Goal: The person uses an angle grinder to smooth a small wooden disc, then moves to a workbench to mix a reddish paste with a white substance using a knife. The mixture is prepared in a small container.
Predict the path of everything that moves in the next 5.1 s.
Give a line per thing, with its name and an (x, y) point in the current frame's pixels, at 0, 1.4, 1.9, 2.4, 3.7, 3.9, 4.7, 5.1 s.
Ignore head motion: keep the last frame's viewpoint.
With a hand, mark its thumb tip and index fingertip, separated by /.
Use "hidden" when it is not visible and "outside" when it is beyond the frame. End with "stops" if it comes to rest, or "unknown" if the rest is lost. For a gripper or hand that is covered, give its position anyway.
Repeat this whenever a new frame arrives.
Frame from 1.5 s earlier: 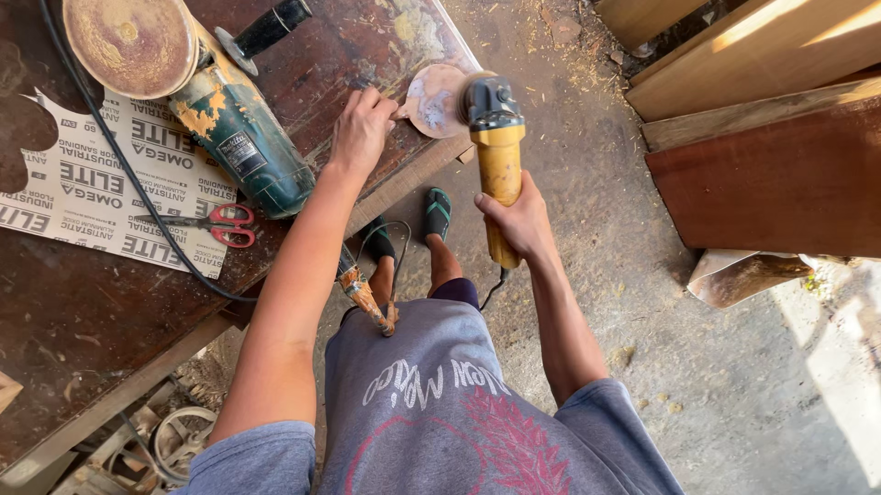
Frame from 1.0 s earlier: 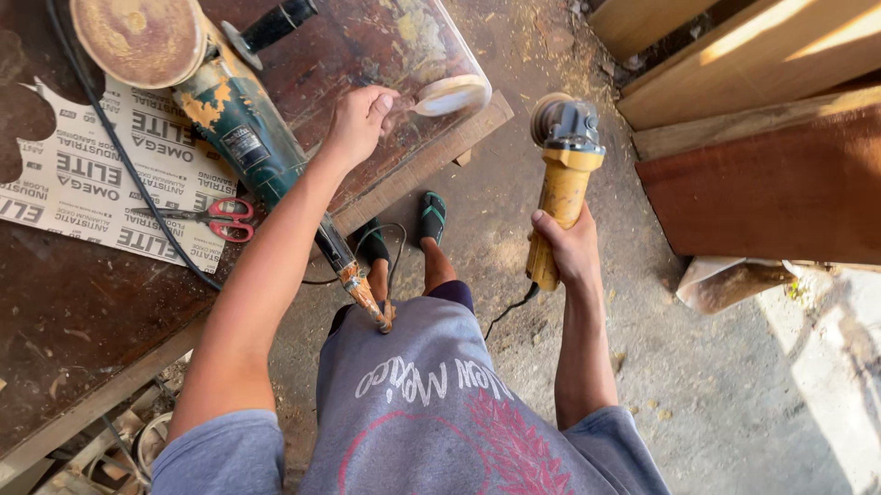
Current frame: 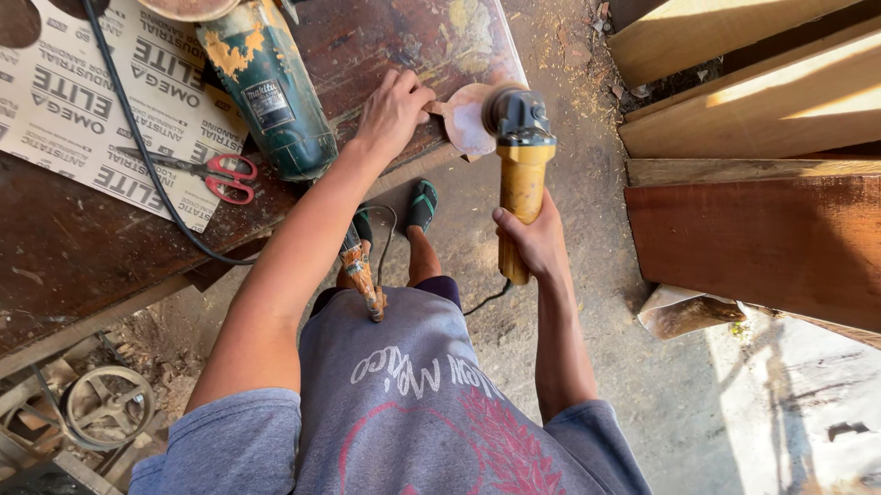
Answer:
yellow angle grinder: (522, 176) (485, 172) (509, 193) (546, 191) (507, 174) (524, 181) (512, 184) (556, 185)
small wooden disc with handle: (471, 118) (477, 80) (478, 94) (466, 68) (453, 101) (455, 100) (448, 111) (443, 102)
left hand: (425, 114)/(430, 98) (421, 109)/(423, 87) (419, 109)/(423, 87) (424, 113)/(412, 94) (436, 140)/(438, 59) (437, 142)/(441, 60) (434, 151)/(430, 72) (429, 147)/(425, 61)
right hand: (497, 212)/(514, 192) (463, 210)/(484, 193) (488, 228)/(512, 209) (520, 221)/(538, 209) (484, 210)/(506, 195) (500, 210)/(520, 198) (491, 218)/(508, 203) (529, 214)/(547, 201)

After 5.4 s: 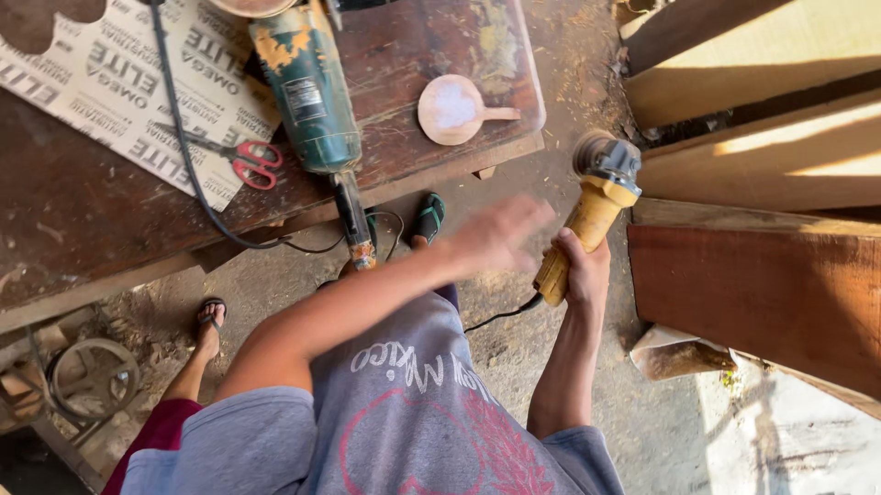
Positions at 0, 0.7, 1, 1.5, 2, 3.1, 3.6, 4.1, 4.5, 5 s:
yellow angle grinder: (591, 214) (605, 242) (620, 317) outside outside outside outside outside outside outside
small wooden disc with handle: (452, 110) (452, 110) (452, 110) (495, 169) (575, 360) (600, 430) outside outside outside outside
left hand: (528, 268)/(548, 214) (552, 327)/(578, 263) (514, 201)/(536, 178) (518, 143)/(530, 125) (585, 337)/(589, 315) (620, 426)/(604, 422) outside outside outside outside
right hand: (563, 233)/(570, 228) (581, 255)/(580, 252) (596, 327)/(600, 320) outside outside outside outside outside outside outside

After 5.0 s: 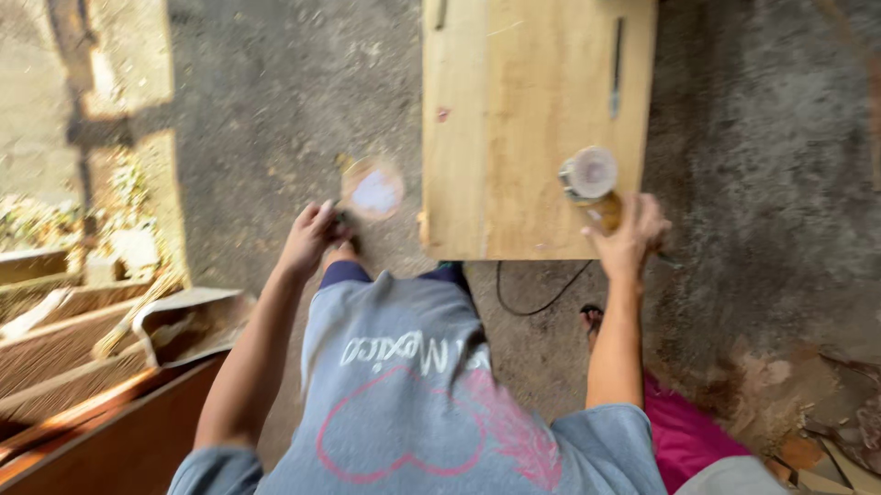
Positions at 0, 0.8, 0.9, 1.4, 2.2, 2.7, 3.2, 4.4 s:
small wooden disc with handle: (373, 190) (351, 131) (361, 108) outside stops
left hand: (325, 205)/(334, 216) (274, 96)/(286, 116) (290, 65)/(304, 90) outside outside outside outside outside
right hand: (584, 235)/(624, 200) (356, 147)/(373, 135) (364, 115)/(376, 109) outside/(513, 3) outside outside outside outside

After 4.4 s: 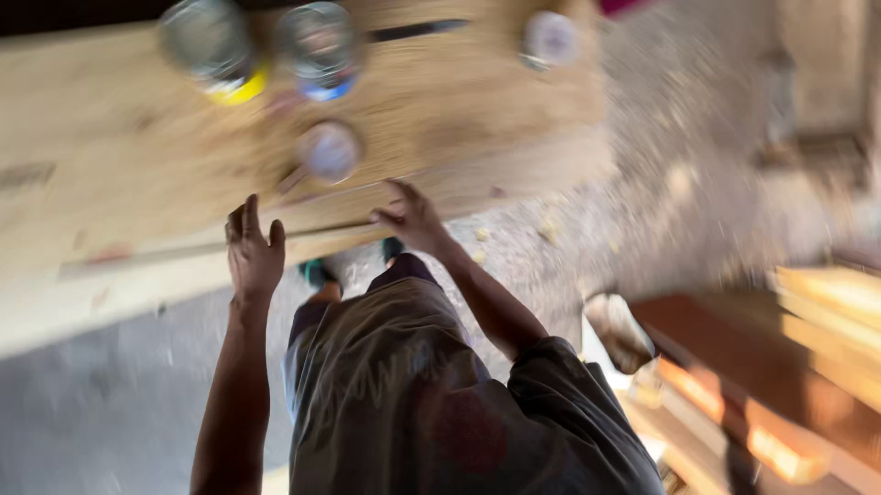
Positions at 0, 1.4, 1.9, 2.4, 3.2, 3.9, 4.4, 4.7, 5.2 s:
small wooden disc with handle: (329, 151) (306, 184) (311, 176) (357, 173) (363, 197) (395, 142) (309, 177) (301, 174) (296, 178)
knife: (417, 29) (417, 29) (417, 29) (417, 29) (417, 29) (417, 29) (417, 29) (417, 29) (416, 55)
left hand: (282, 223)/(255, 194) (292, 217)/(279, 214) (313, 211)/(304, 211) (350, 222)/(345, 206) (322, 162)/(331, 159) (361, 171)/(368, 165) (281, 157)/(285, 137) (276, 210)/(257, 175) (261, 221)/(275, 223)
right hand: (378, 215)/(391, 180) (729, 51)/(746, 32) (654, 55)/(674, 11) (340, 218)/(347, 200) (402, 217)/(401, 233) (410, 185)/(397, 196) (422, 176)/(425, 159) (411, 71)/(421, 44) (425, 64)/(432, 53)

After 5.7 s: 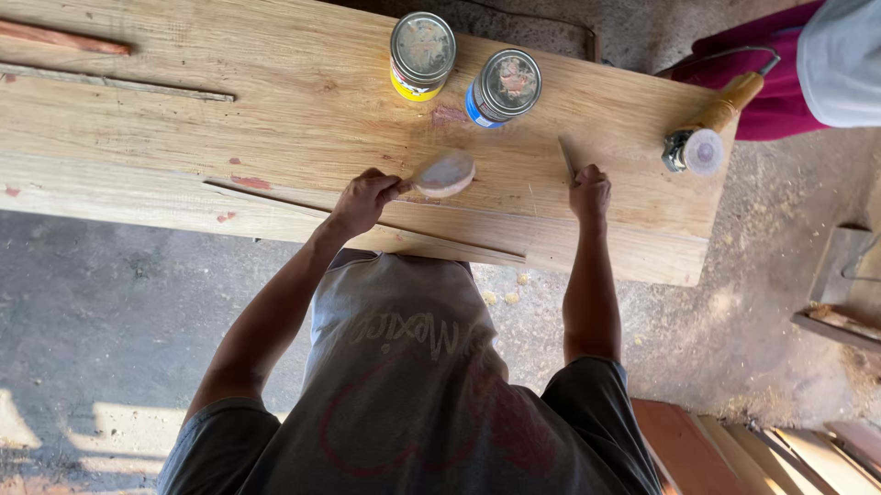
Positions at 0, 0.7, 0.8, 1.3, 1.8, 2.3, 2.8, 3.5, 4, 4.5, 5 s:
small wooden disc with handle: (445, 175) (443, 191) stops
knife: (569, 162) (597, 240) (588, 239) (610, 239) (543, 219) (466, 174) (442, 182) (413, 192) (391, 167) (372, 177) (372, 184)
blue-labelled tin can: (501, 94) (501, 94) (501, 94) (503, 96) (345, 120) (285, 134) (320, 153) (346, 163) (341, 149) (347, 161) (346, 158)
round metal can lid: (512, 81) (512, 81) (512, 81) (508, 90) (334, 114) (279, 131) (315, 150) (322, 125) (367, 152) (349, 149) (358, 162)
left hand: (399, 192)/(401, 186) (449, 211)/(453, 176) (470, 187)/(474, 149) (509, 139)/(527, 51) (357, 157)/(329, 69) (303, 171)/(271, 93) (334, 188)/(308, 113) (318, 145)/(320, 102) (380, 179)/(368, 122) (352, 181)/(356, 120) (361, 194)/(366, 132)
right hand: (573, 175)/(581, 170) (598, 250)/(599, 236) (587, 247)/(591, 236) (586, 254)/(595, 246) (539, 218)/(543, 203) (463, 203)/(471, 183) (447, 212)/(448, 191) (443, 213)/(437, 197) (391, 188)/(381, 176) (381, 188)/(371, 179) (389, 188)/(380, 176)

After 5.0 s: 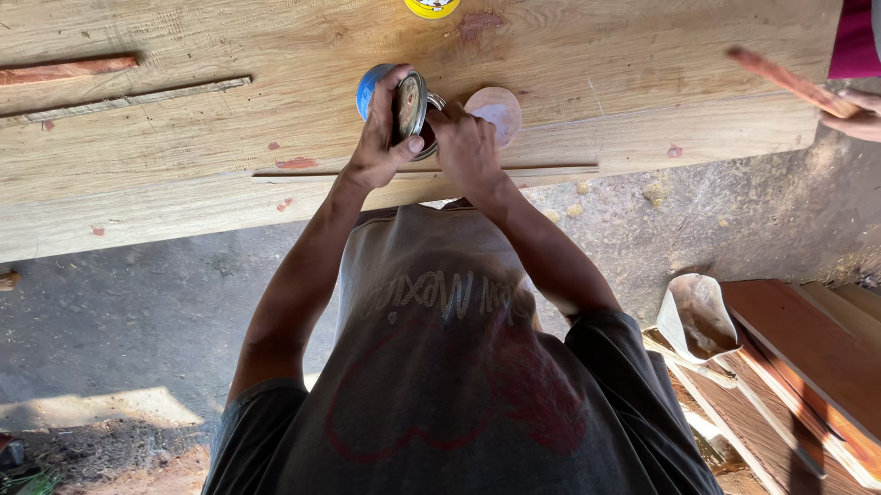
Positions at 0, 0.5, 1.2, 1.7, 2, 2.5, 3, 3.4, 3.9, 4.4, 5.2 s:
knife: (425, 128) (426, 135) (444, 127) (447, 134) (452, 130) (496, 122) (505, 137) (515, 135) (545, 131) (463, 129) hidden
blue-labelled tin can: (392, 106) (402, 108) (392, 107) (393, 107) (391, 109) (383, 105) (373, 105) (375, 105) (373, 107) (375, 109) (391, 110)
round metal can lid: (409, 107) (403, 104) (387, 85) (391, 84) (393, 84) (394, 83) (374, 102) (376, 102) (374, 104) (347, 82) (425, 119)
left hand: (423, 143)/(406, 68) (418, 140)/(394, 63) (396, 116)/(376, 53) (400, 114)/(384, 55) (404, 112)/(384, 53) (424, 107)/(379, 45) (406, 131)/(353, 65) (408, 131)/(354, 63) (408, 132)/(353, 67) (354, 104)/(337, 56) (440, 152)/(418, 83)
right hand: (445, 127)/(432, 116) (429, 128)/(424, 123) (466, 152)/(465, 135) (465, 159)/(471, 136) (469, 158)/(470, 135) (509, 145)/(504, 136) (520, 158)/(518, 148) (529, 157)/(531, 137) (561, 150)/(564, 138) (504, 155)/(498, 137) (441, 134)/(439, 126)

